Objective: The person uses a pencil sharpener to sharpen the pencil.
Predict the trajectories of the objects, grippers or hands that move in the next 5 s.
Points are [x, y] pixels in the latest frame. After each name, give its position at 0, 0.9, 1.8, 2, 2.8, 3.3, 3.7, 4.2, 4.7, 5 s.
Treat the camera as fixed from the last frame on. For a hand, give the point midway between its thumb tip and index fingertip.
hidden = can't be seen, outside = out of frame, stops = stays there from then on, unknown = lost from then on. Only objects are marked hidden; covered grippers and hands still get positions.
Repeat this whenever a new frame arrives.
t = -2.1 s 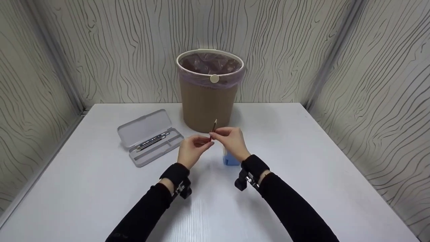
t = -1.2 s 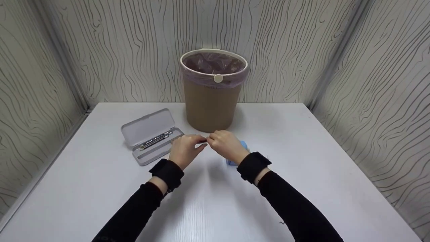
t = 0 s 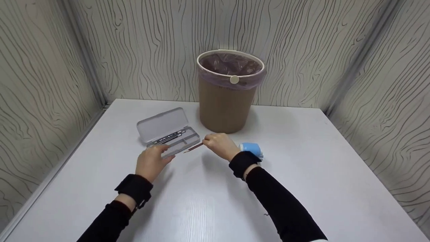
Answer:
dark red pencil: [196, 147] [168, 142] stops
left hand: [178, 158] [164, 159] [165, 160] [165, 160] [165, 162] [167, 162] [187, 160] [213, 156] [223, 159] [230, 161]
right hand: [212, 148] [192, 143] [184, 142] [183, 142] [186, 142] [201, 142] [218, 148] [242, 154] [251, 158] [253, 158]

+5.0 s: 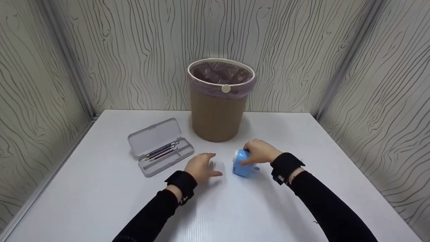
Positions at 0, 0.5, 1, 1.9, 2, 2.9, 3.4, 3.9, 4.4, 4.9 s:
blue crank pencil sharpener: [243, 163] [236, 159] [236, 159] [233, 165] [234, 165] [231, 164] [231, 164] [229, 165] stops
left hand: [224, 170] [236, 170] [240, 169] [234, 175] [234, 175] [236, 171] [237, 173] [234, 172] [231, 175] [231, 174]
right hand: [247, 166] [245, 163] [243, 164] [240, 166] [240, 167] [237, 168] [239, 168] [240, 174] [237, 181] [234, 178]

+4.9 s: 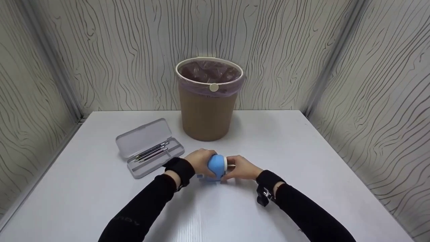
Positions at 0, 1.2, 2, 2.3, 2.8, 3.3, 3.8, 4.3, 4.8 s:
clear blue shavings drawer: [221, 177] [221, 177] [222, 177] [222, 177] [228, 174] [237, 171] [242, 144] [247, 87] [234, 68]
right hand: [225, 177] [226, 179] [226, 178] [227, 178] [233, 177] [246, 176] [253, 151] [255, 96] [243, 78]

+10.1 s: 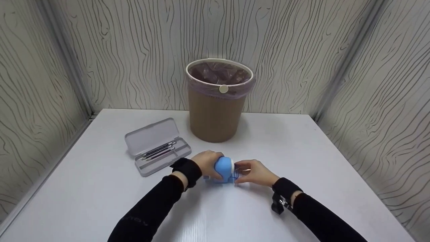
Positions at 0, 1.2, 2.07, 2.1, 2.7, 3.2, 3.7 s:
blue crank pencil sharpener: [224, 169] [223, 169] [222, 168] [222, 168] [253, 150] [276, 146] [282, 147]
left hand: [229, 175] [229, 175] [228, 174] [228, 173] [199, 148] [191, 140] [193, 142]
right hand: [239, 179] [231, 180] [229, 179] [229, 179] [262, 163] [283, 161] [289, 161]

